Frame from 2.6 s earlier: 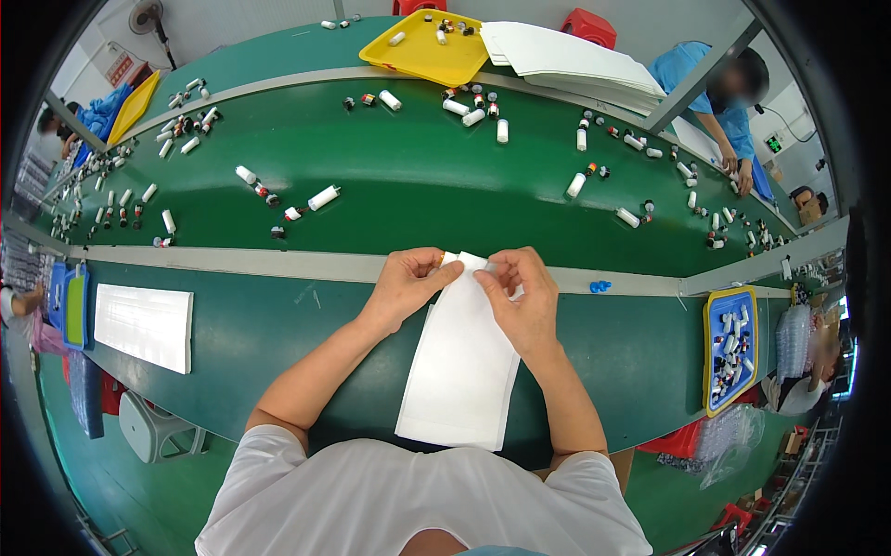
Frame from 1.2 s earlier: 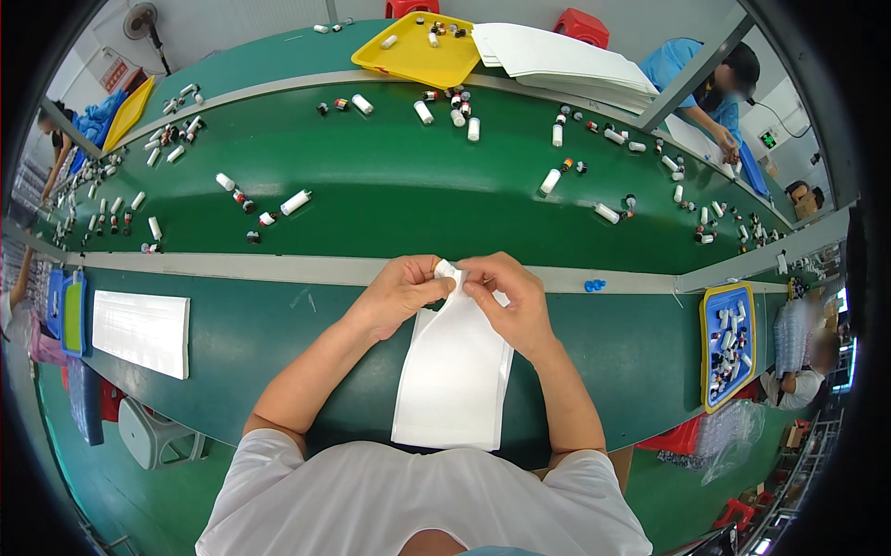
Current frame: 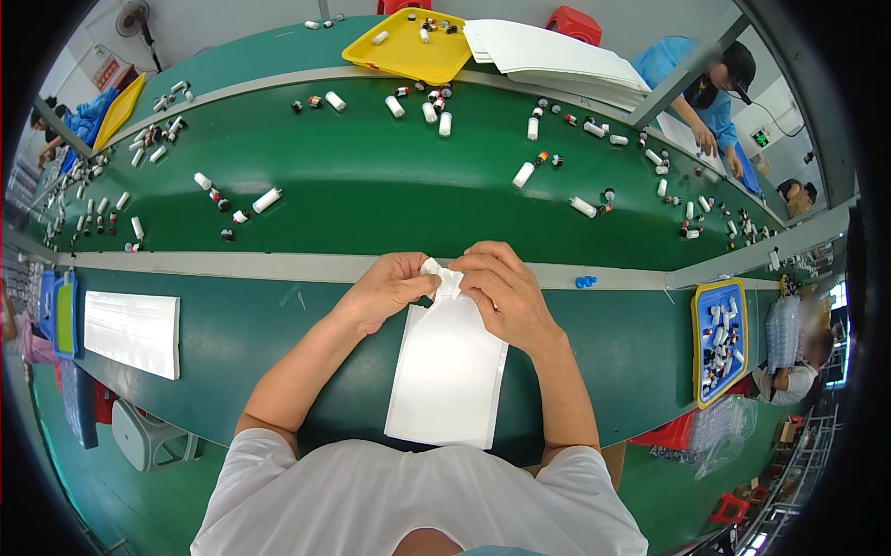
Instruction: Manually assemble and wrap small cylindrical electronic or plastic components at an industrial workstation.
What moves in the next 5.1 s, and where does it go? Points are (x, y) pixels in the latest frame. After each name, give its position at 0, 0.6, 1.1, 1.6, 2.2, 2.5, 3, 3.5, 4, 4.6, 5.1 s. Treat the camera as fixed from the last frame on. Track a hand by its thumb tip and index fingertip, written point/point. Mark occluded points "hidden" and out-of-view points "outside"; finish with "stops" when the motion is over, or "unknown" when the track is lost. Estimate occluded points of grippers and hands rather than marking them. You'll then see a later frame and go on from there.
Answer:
white label backing sheet: (447, 361) (459, 354) (486, 358) stops
white cylinder with orange and black attachments: (523, 175) (523, 175) (523, 175) (510, 182) (555, 265) (538, 271) (549, 255) (516, 225) (547, 265) (352, 179) (352, 179)
white cylinder with red and black attachments: (583, 207) (583, 207) (583, 207) (583, 207) (583, 207) (583, 207) (583, 207) (583, 207) (583, 207) (561, 224) (598, 270)
small white adhesive label: hidden hidden hidden (515, 154) (560, 221) (546, 229) (579, 201) (547, 273) hidden hidden hidden
small white adhesive label: hidden hidden hidden (522, 142) (596, 215) (577, 222) (605, 206) (590, 221) (587, 224) (569, 187) (610, 224)
left hand: (440, 281)/(439, 287) (436, 269)/(435, 265) (464, 337)/(464, 316) (447, 269)/(453, 246) (519, 305)/(510, 266) (496, 280)/(499, 253) (531, 306)/(542, 293) (531, 288)/(538, 264) (544, 295)/(550, 283) (484, 239)/(487, 189) (550, 293)/(534, 274)
right hand: (470, 288)/(471, 286) (488, 271)/(492, 259) (507, 236)/(509, 237) (518, 183)/(527, 143) (546, 276)/(600, 215) (529, 282)/(580, 222) (554, 258)/(605, 213) (557, 272)/(591, 224) (547, 283)/(594, 224) (555, 225)/(568, 191) (587, 281)/(612, 223)

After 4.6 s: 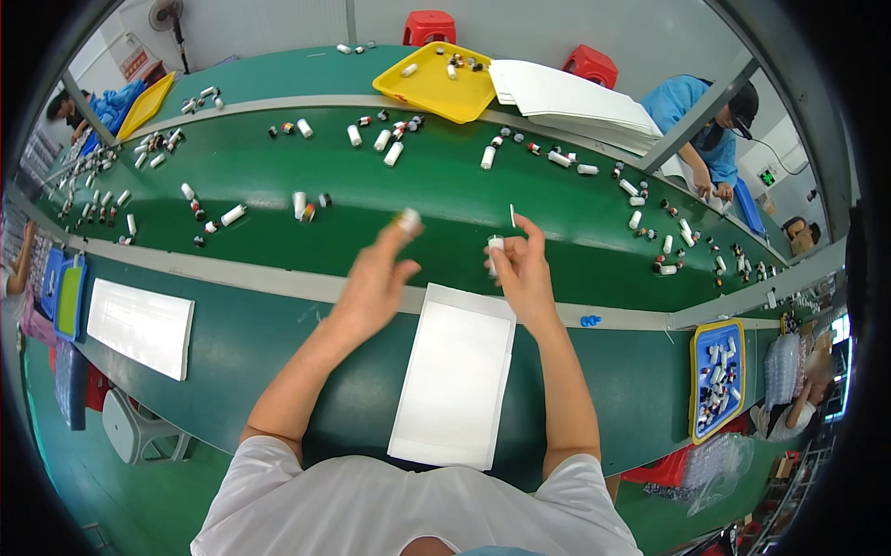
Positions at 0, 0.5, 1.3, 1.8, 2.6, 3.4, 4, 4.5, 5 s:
white label backing sheet: (452, 377) (452, 377) (452, 377) (452, 377) (452, 377) (452, 377) (516, 381) (519, 388) (526, 381)
white cylinder with red and black attachments: (496, 253) (505, 299) (538, 287) (541, 307) (494, 261) (482, 425) (305, 159) stops
small white adhesive label: (512, 215) (529, 251) (563, 250) (555, 259) (523, 306) hidden hidden hidden hidden
small round blue magnet: (586, 321) (586, 321) (586, 321) (586, 321) (586, 321) (586, 321) (586, 321) (614, 301) (618, 302)
left hand: (409, 264)/(410, 214) (473, 323)/(451, 300) (484, 313)/(483, 292) (501, 306)/(511, 293) (518, 316)/(525, 297) (525, 388)/(539, 377) (515, 379)/(535, 338) (538, 412)/(545, 370) (541, 402)/(544, 363)
right hand: (494, 254)/(514, 220) (498, 311)/(534, 250) (520, 303)/(567, 250) (527, 314)/(561, 262) (533, 312)/(532, 304) (515, 378)/(530, 301) (640, 330)/(652, 319) (636, 303)/(638, 301) (641, 308)/(645, 307)

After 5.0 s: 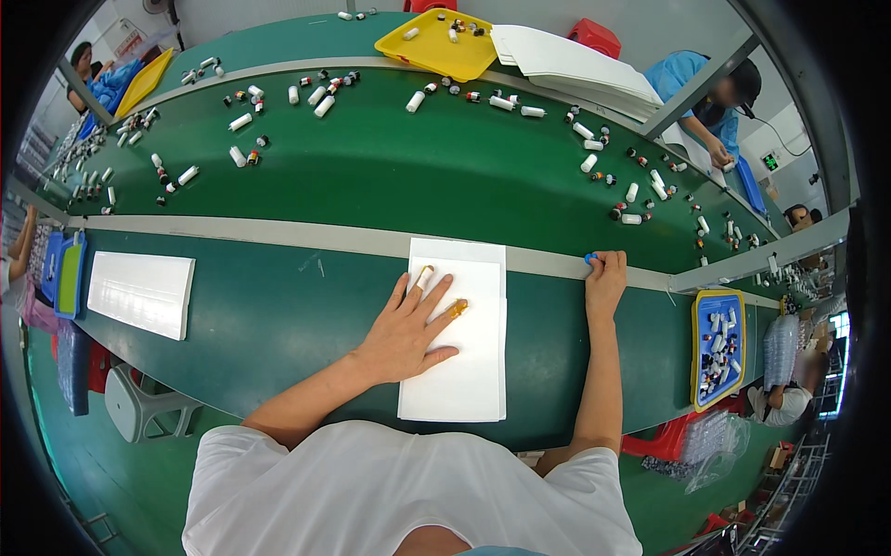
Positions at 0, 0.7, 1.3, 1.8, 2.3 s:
small round blue magnet: (589, 259) (462, 248) (444, 253) stops
small round blue magnet: hidden (472, 243) (460, 252) (498, 255) (536, 262)
left hand: (458, 349)/(461, 305) (470, 350)/(474, 307) (480, 350)/(484, 307) (487, 349)/(488, 309) (496, 350)/(496, 311)
right hand: (596, 257)/(600, 256) (470, 248)/(473, 242) (482, 246)/(484, 240) (495, 257)/(501, 257) (532, 265)/(536, 262)

